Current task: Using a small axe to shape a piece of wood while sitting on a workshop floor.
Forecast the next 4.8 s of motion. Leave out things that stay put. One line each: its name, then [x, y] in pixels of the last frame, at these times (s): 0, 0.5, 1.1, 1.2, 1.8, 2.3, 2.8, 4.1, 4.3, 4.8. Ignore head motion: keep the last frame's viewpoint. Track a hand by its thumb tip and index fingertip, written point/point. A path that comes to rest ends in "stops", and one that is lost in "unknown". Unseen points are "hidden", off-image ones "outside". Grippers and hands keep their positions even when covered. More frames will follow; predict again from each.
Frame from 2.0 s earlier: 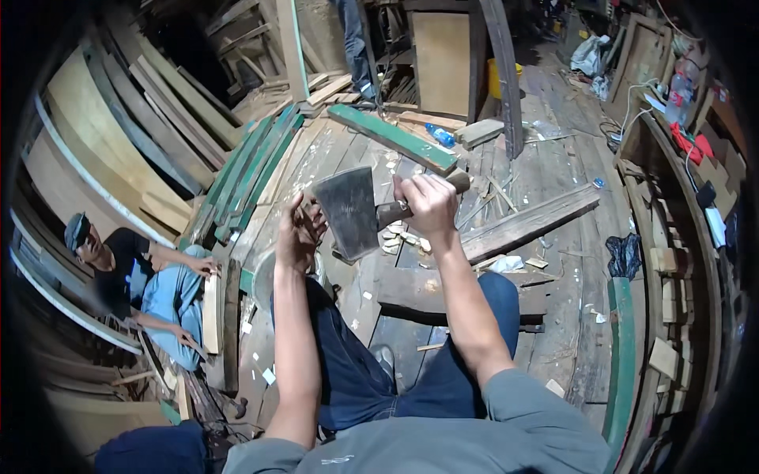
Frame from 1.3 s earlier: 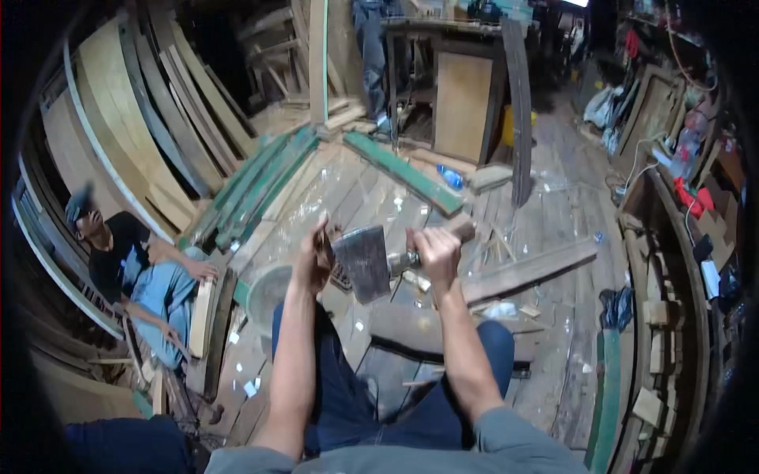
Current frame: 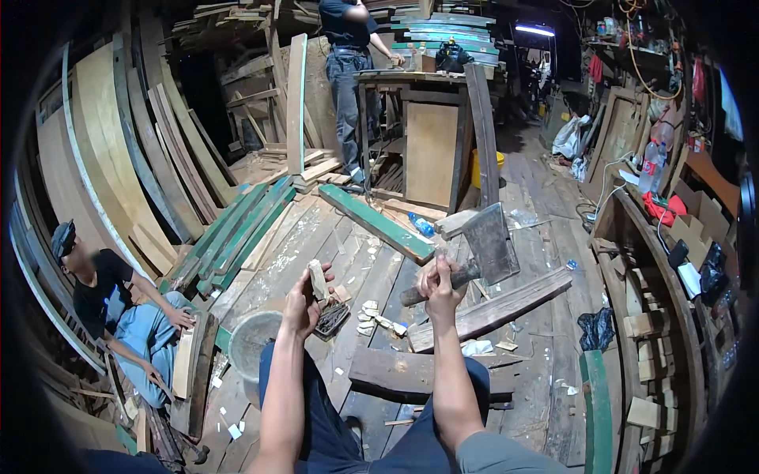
small axe with dark wooden handle: [477, 263] [482, 260] [486, 288] [488, 288] [462, 280] [454, 280] [486, 267] [573, 335] [584, 379] [489, 269]
small pale wood piece: [318, 280] [325, 279] [333, 280] [335, 278] [339, 280] [337, 277] [338, 281] [344, 282] [345, 281] [351, 284]
left hand: [305, 269]/[328, 266] [313, 269]/[333, 266] [323, 267]/[340, 268] [326, 266]/[343, 267] [330, 267]/[347, 268] [324, 267]/[342, 268] [330, 269]/[346, 269] [336, 270]/[351, 271] [336, 269]/[352, 269] [343, 271]/[358, 273]
right hand: [445, 256]/[438, 275] [446, 266]/[437, 286] [443, 299]/[443, 316] [441, 300]/[443, 315] [427, 285]/[434, 279] [438, 282]/[441, 266] [456, 265]/[456, 284] [529, 304]/[528, 309] [560, 319]/[545, 329] [465, 275]/[466, 288]

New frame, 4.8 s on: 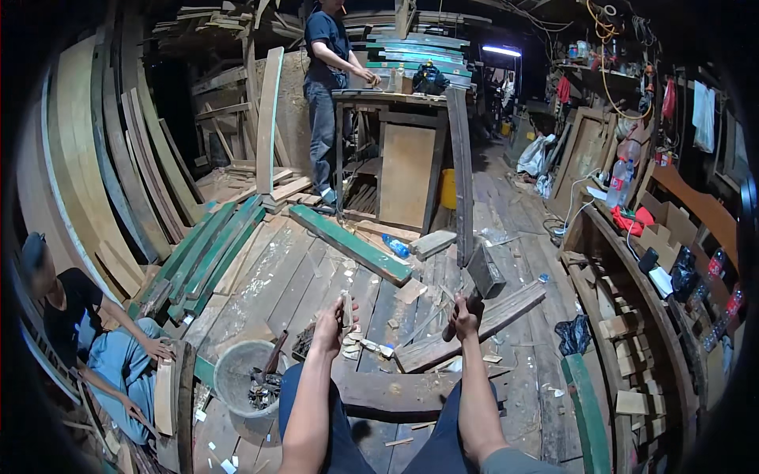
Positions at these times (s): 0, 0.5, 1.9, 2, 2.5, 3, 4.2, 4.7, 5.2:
small axe with dark wooden handle: [478, 288] [459, 296] [460, 293] [461, 294] [460, 294] [460, 293] [460, 289] [463, 292] [469, 291]
left hand: [338, 297]/[352, 299] [333, 300]/[347, 300] [332, 296]/[346, 301] [332, 296]/[346, 301] [334, 296]/[349, 302] [334, 296]/[349, 302] [339, 295]/[353, 300] [345, 299]/[357, 302] [365, 302]/[360, 307]
right hand: [455, 295]/[457, 307] [441, 304]/[443, 313] [443, 303]/[445, 316] [442, 303]/[445, 316] [441, 304]/[446, 316] [440, 306]/[447, 318] [444, 305]/[443, 313] [446, 309]/[452, 319] [456, 303]/[460, 317]

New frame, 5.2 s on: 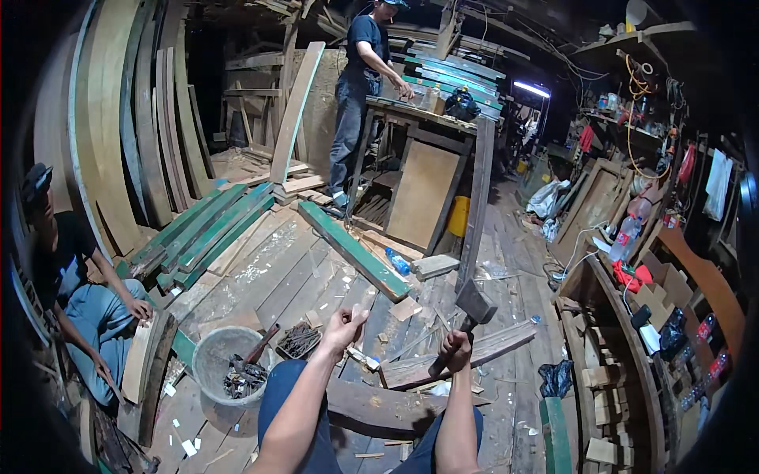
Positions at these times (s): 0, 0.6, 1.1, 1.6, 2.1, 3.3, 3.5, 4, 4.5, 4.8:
small axe with dark wooden handle: [470, 320] [499, 330] [509, 349] [511, 348] [509, 348] [510, 340] [505, 348] [508, 343] [491, 344] [509, 344]
small pale wood piece: [358, 320] [356, 317] [366, 307] [367, 304] [368, 305] [368, 291] [361, 306] [367, 301] [347, 306] [364, 254]
left hand: [367, 312]/[360, 317] [354, 302]/[351, 304] [350, 302]/[352, 298] [352, 307]/[352, 291] [352, 314]/[350, 288] [346, 301]/[348, 285] [342, 305]/[347, 297] [345, 298]/[354, 294] [332, 303]/[337, 296] [345, 256]/[333, 221]
right hand: [455, 329]/[456, 344] [489, 333]/[480, 348] [515, 349]/[503, 359] [514, 349]/[502, 359] [512, 350]/[501, 360] [511, 349]/[500, 358] [504, 354]/[493, 364] [505, 352]/[493, 360] [493, 349]/[485, 359] [521, 346]/[516, 351]

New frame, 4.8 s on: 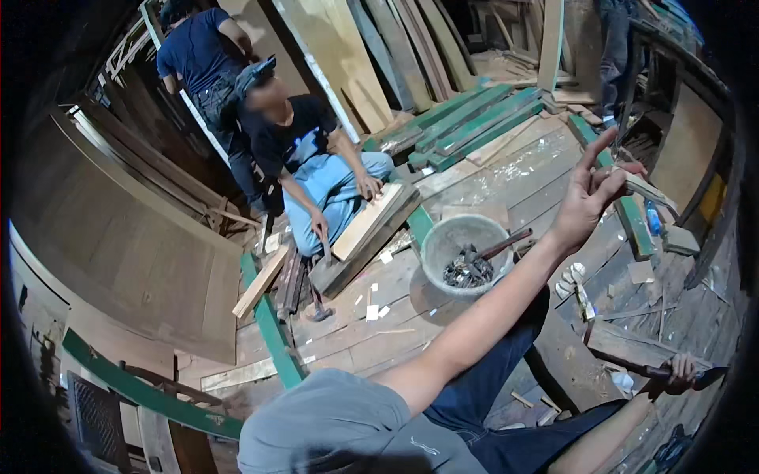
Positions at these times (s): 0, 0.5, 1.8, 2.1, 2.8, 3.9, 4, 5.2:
small axe with dark wooden handle: [688, 379] [692, 350] [675, 299] [661, 317] [672, 343] [673, 365] [669, 362] [662, 340]
small pale wood piece: [646, 190] [595, 297] [566, 299] [564, 299] hidden [560, 311] [562, 311] [588, 318]
left hand: [629, 183]/[622, 139] [589, 307]/[589, 294] [568, 308]/[569, 296] [568, 308]/[564, 294] [571, 308]/[567, 295] [575, 315]/[572, 300] [572, 311]/[569, 297] [574, 310]/[575, 299]
right hand: [692, 391]/[686, 392] [682, 351]/[674, 359] [648, 313]/[644, 327] [607, 359]/[611, 355] [605, 409]/[622, 390] [641, 410]/[628, 402] [653, 387]/[641, 383] [639, 330]/[626, 331]

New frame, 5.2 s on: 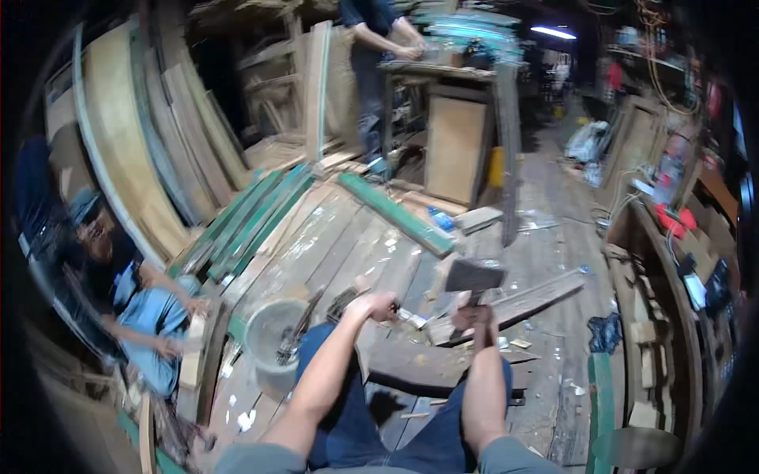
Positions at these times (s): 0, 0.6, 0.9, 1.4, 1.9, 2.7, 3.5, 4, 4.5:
small axe with dark wooden handle: [474, 289] [466, 270] [451, 272] [456, 270] [407, 269] [328, 300] [328, 331] [339, 328] [383, 307]
small pale wood piece: [393, 322] [390, 325] [370, 334] [375, 337] [353, 347] [316, 361] hidden hidden [338, 349]
left hand: [376, 325]/[372, 317] [380, 325]/[378, 319] [362, 332]/[357, 324] [368, 334]/[363, 325] [343, 345]/[336, 337] [302, 360]/[297, 353] [295, 362]/[290, 357] [305, 359]/[302, 348] [324, 347]/[317, 339]
right hand: [448, 299]/[438, 307] [455, 287]/[460, 296] [431, 294]/[441, 305] [435, 292]/[445, 305] [389, 288]/[402, 299] [333, 294]/[337, 292] [337, 302]/[345, 308] [345, 302]/[355, 309] [395, 290]/[401, 293]

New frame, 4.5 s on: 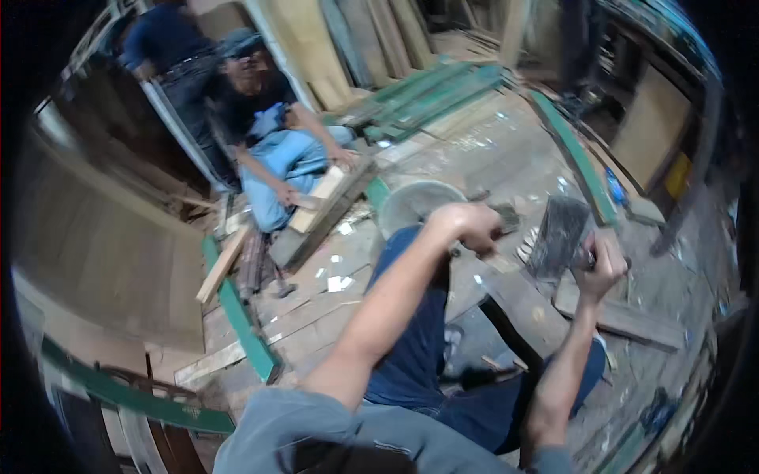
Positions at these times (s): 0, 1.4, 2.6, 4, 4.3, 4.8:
small axe with dark wooden handle: [569, 245] [637, 263] [599, 244] [595, 253] [600, 255] [605, 257]
small pale wood piece: [495, 261] [542, 259] hidden [570, 299] stops
left hand: [483, 251]/[479, 238] [526, 250]/[522, 244] [584, 222]/[571, 229] [584, 219]/[575, 226] [588, 217]/[585, 222] [573, 206]/[555, 219]
right hand: [591, 235]/[593, 242] [607, 285]/[607, 297] [578, 267]/[578, 288] [618, 247]/[583, 250] [620, 251]/[588, 259] [614, 248]/[599, 258]

